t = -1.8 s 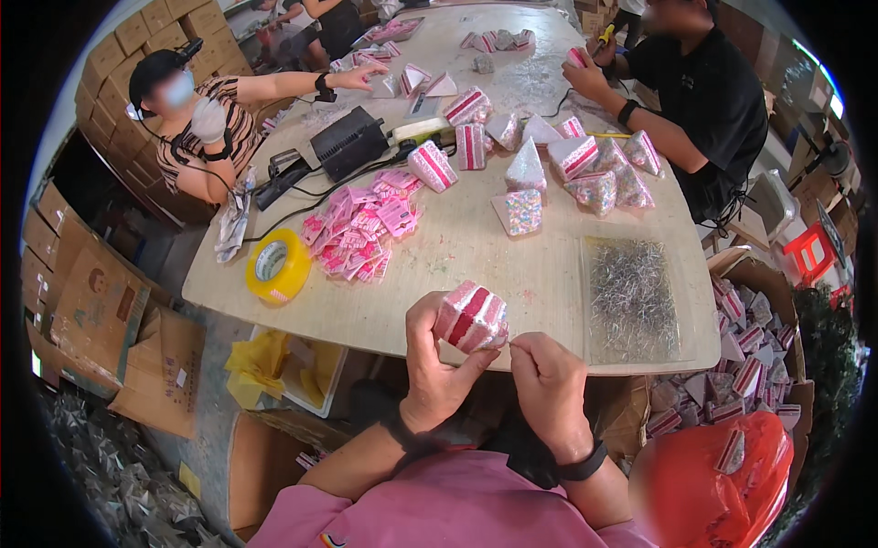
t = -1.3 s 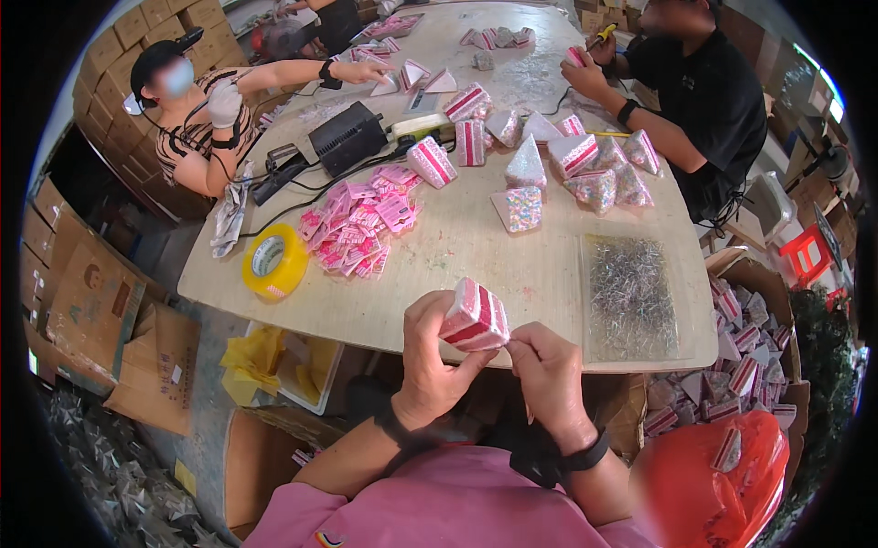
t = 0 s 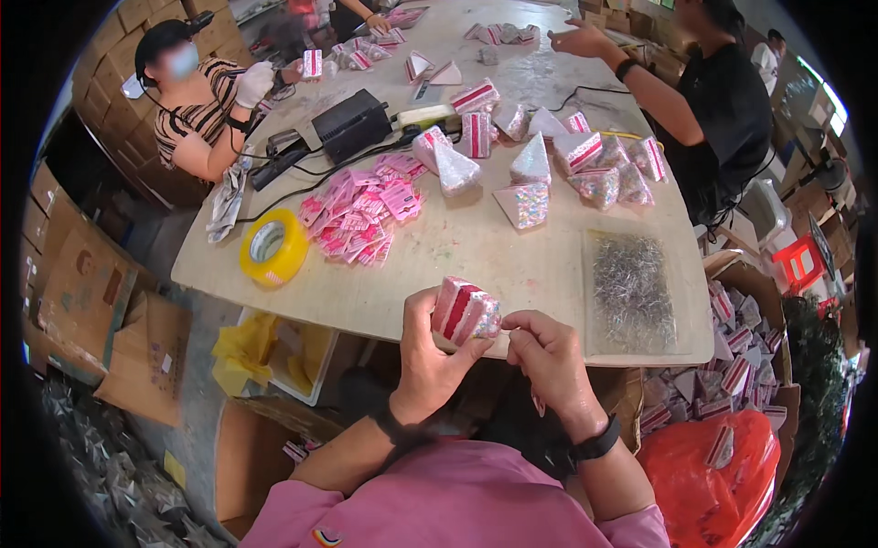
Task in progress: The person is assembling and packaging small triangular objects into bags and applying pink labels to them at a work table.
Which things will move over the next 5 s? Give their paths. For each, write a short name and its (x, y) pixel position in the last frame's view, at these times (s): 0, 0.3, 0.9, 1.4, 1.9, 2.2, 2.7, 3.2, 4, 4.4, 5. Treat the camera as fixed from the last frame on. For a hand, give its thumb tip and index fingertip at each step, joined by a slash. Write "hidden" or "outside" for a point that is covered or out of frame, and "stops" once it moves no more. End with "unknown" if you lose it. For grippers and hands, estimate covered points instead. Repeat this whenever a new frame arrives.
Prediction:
glittery pink cake-slice ornament: (465, 311) (458, 305) (468, 300) (476, 305) (468, 249) (480, 236) (480, 236) (480, 236) (487, 296) stops
pink label tag with string: (538, 400) (515, 392) (526, 398) (519, 391) (529, 395) (529, 399) hidden hidden hidden hidden hidden
left hand: (491, 340)/(447, 293) (482, 329)/(438, 291) (464, 321)/(451, 288) (480, 334)/(463, 290) (455, 276)/(427, 251) (502, 358)/(497, 343) (489, 349)/(477, 356) (480, 236)/(458, 205) (492, 309)/(468, 279) (499, 319)/(470, 283) (508, 332)/(466, 277)
right hand: (512, 333)/(503, 328) (511, 337)/(500, 323) (515, 343)/(516, 343) (510, 329)/(509, 320) (522, 332)/(515, 328) (509, 349)/(503, 344) (494, 359)/(495, 350) (514, 345)/(511, 337) (530, 353)/(529, 340) stops

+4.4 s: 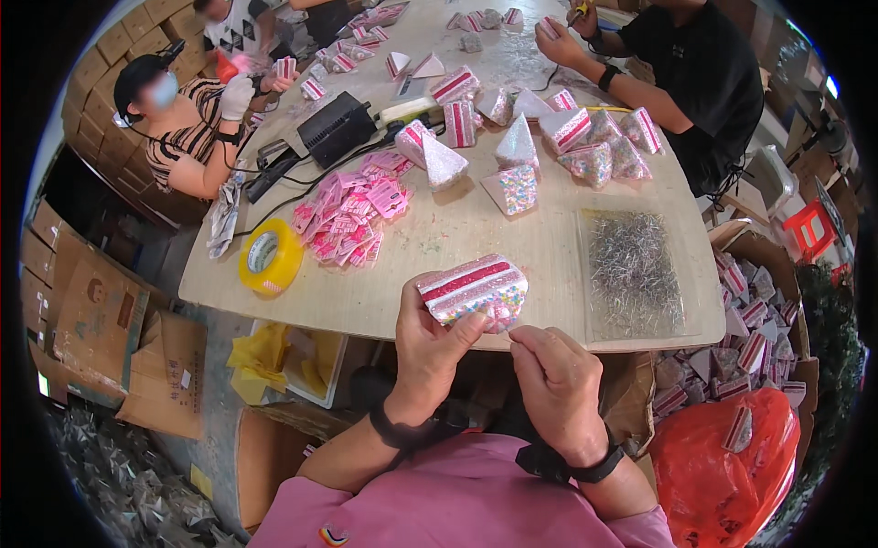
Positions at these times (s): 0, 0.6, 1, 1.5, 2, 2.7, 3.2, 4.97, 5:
glittery pink cake-slice ornament: (475, 292) (471, 294) (470, 294) (475, 296) (482, 305) (265, 369) hidden hidden hidden
pink label tag with string: hidden hidden (532, 404) (538, 411) (518, 394) (299, 352) hidden hidden hidden
left hand: (483, 312)/(453, 277) (492, 325)/(446, 271) (495, 325)/(446, 271) (501, 328)/(448, 274) (499, 336)/(456, 286) (264, 375)/(250, 365) (295, 435)/(284, 428) (545, 330)/(540, 317) (551, 333)/(543, 319)
right hand: (519, 347)/(517, 334) (519, 342)/(516, 327) (519, 335)/(507, 328) (522, 335)/(515, 328) (514, 338)/(527, 326) (484, 329)/(475, 334) (674, 264)/(674, 259) (570, 281)/(577, 271) (563, 284)/(571, 274)

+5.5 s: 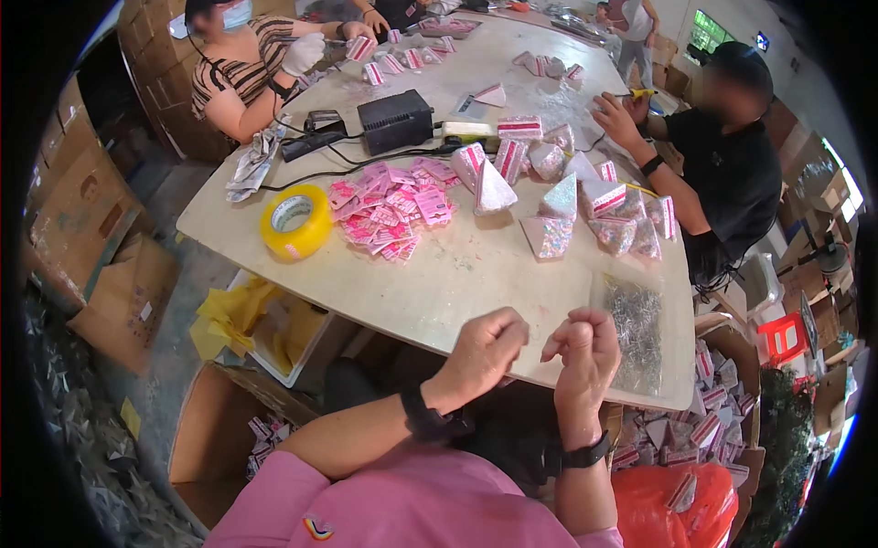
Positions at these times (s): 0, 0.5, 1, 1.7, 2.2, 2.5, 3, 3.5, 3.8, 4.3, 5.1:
pink label tag with string: hidden hidden hidden (459, 230) (483, 324) (491, 341) (497, 361) (503, 397) (497, 407) (483, 410) (526, 389)
left hand: (524, 327)/(523, 344) (503, 309)/(495, 322) (428, 214)/(429, 184) (455, 246)/(458, 215) (459, 326)/(495, 309) (468, 331)/(498, 335) (496, 331)/(491, 327) (494, 356)/(511, 327) (479, 381)/(503, 345) (464, 363)/(455, 365) (555, 261)/(555, 238)
right hand: (566, 327)/(568, 319) (547, 321)/(545, 322) (538, 325)/(534, 330) (537, 326)/(536, 329) (527, 317)/(527, 318) (534, 316)/(528, 320) (518, 323)/(511, 332) (489, 352)/(484, 360) (482, 364)/(479, 370) (466, 369)/(466, 367) (552, 338)/(540, 338)

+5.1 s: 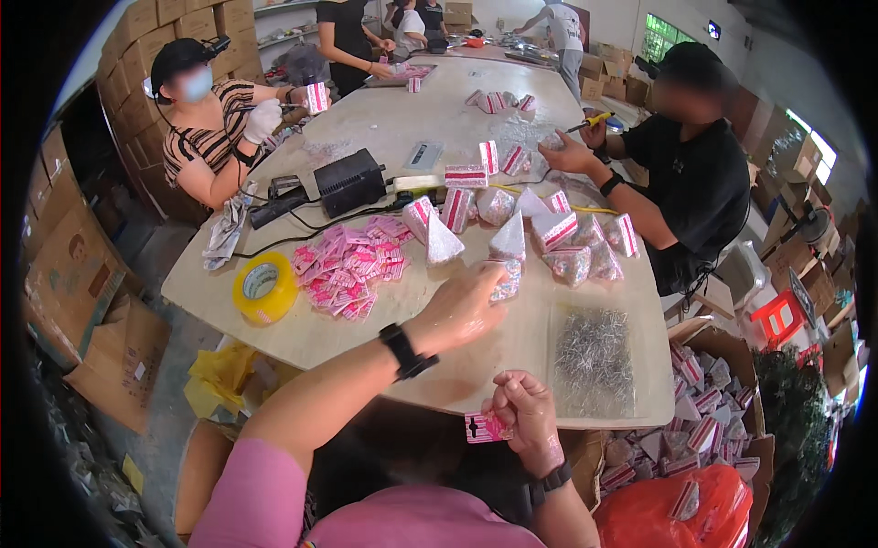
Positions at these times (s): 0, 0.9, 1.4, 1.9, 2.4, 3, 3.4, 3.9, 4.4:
glittery pink cake-slice ornament: (503, 279) (492, 283) (431, 336) (419, 357) (426, 360) (430, 365) (429, 366) (433, 362) (437, 364)
left hand: (503, 303)/(500, 281) (493, 277)/(478, 255) (408, 345)/(435, 336) (434, 392)/(408, 332) (439, 394)/(411, 333) (440, 396)/(410, 337) (438, 397)/(403, 340) (438, 397)/(408, 339) (436, 395)/(413, 338)
right hand: (509, 377)/(498, 378) (506, 382)/(497, 381) (504, 381)/(495, 380) (472, 399)/(471, 386) (462, 407)/(462, 394) (467, 410)/(466, 399) (467, 409)/(467, 400) (470, 405)/(466, 394) (472, 400)/(467, 392)

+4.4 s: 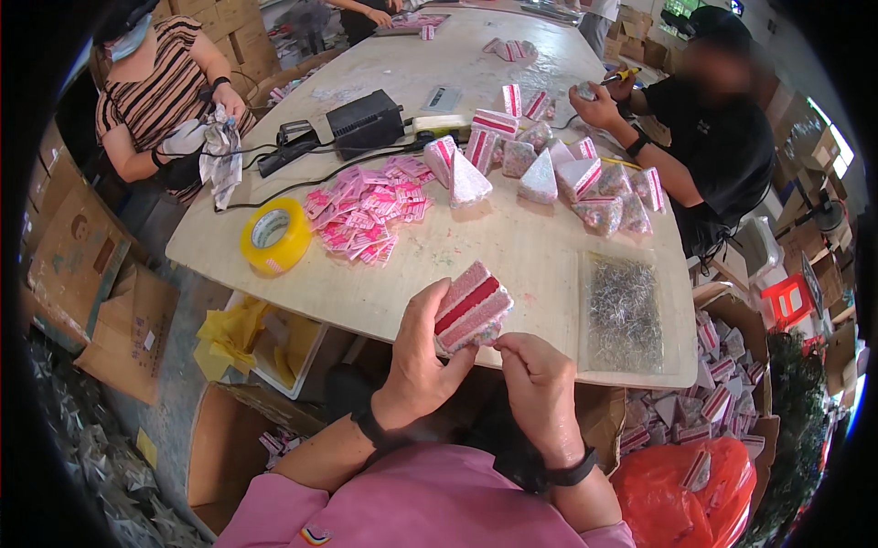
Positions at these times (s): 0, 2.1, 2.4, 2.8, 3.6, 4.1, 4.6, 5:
glittery pink cake-slice ornament: (472, 310) (466, 316) (465, 317) (462, 321) (453, 319) (455, 318) (457, 322) (445, 325)
left hand: (466, 345)/(444, 281) (455, 346)/(440, 291) (455, 349)/(441, 296) (453, 352)/(439, 295) (458, 355)/(435, 297) (455, 355)/(435, 296) (455, 357)/(434, 299) (447, 361)/(421, 304)
right hand: (507, 350)/(501, 342) (489, 349)/(487, 348) (491, 351)/(488, 353) (490, 354)/(481, 355) (485, 354)/(477, 356) (489, 352)/(484, 347) (475, 351)/(485, 339) (462, 351)/(471, 351)

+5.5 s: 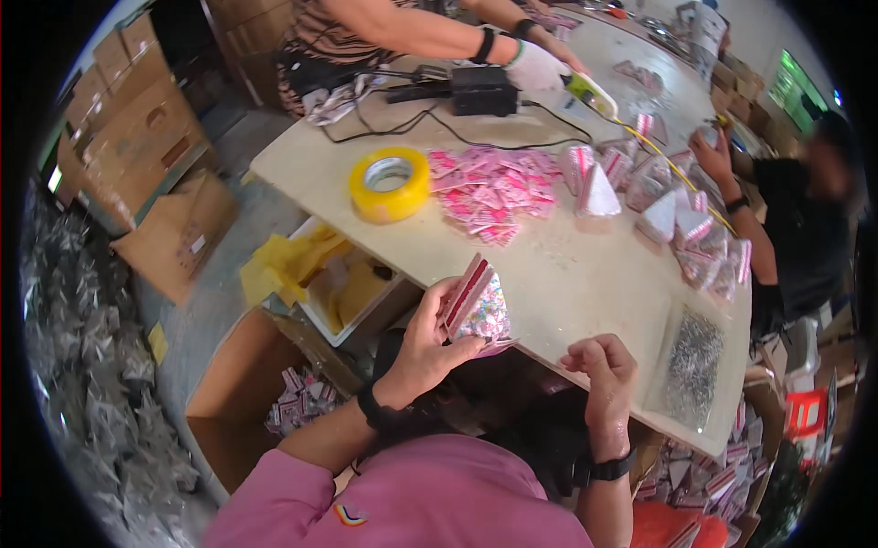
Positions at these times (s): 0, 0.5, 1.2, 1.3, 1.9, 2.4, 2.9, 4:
glittery pink cake-slice ornament: (476, 304) (276, 328) hidden hidden hidden hidden hidden hidden
pink label tag with string: (495, 348) (300, 330) hidden hidden hidden hidden hidden hidden
left hand: (481, 342)/(464, 279) (275, 346)/(271, 327) (320, 351)/(317, 337) (330, 343)/(327, 326) (352, 321)/(354, 320) (381, 334)/(381, 333) (391, 344)/(392, 342) (421, 345)/(421, 342)

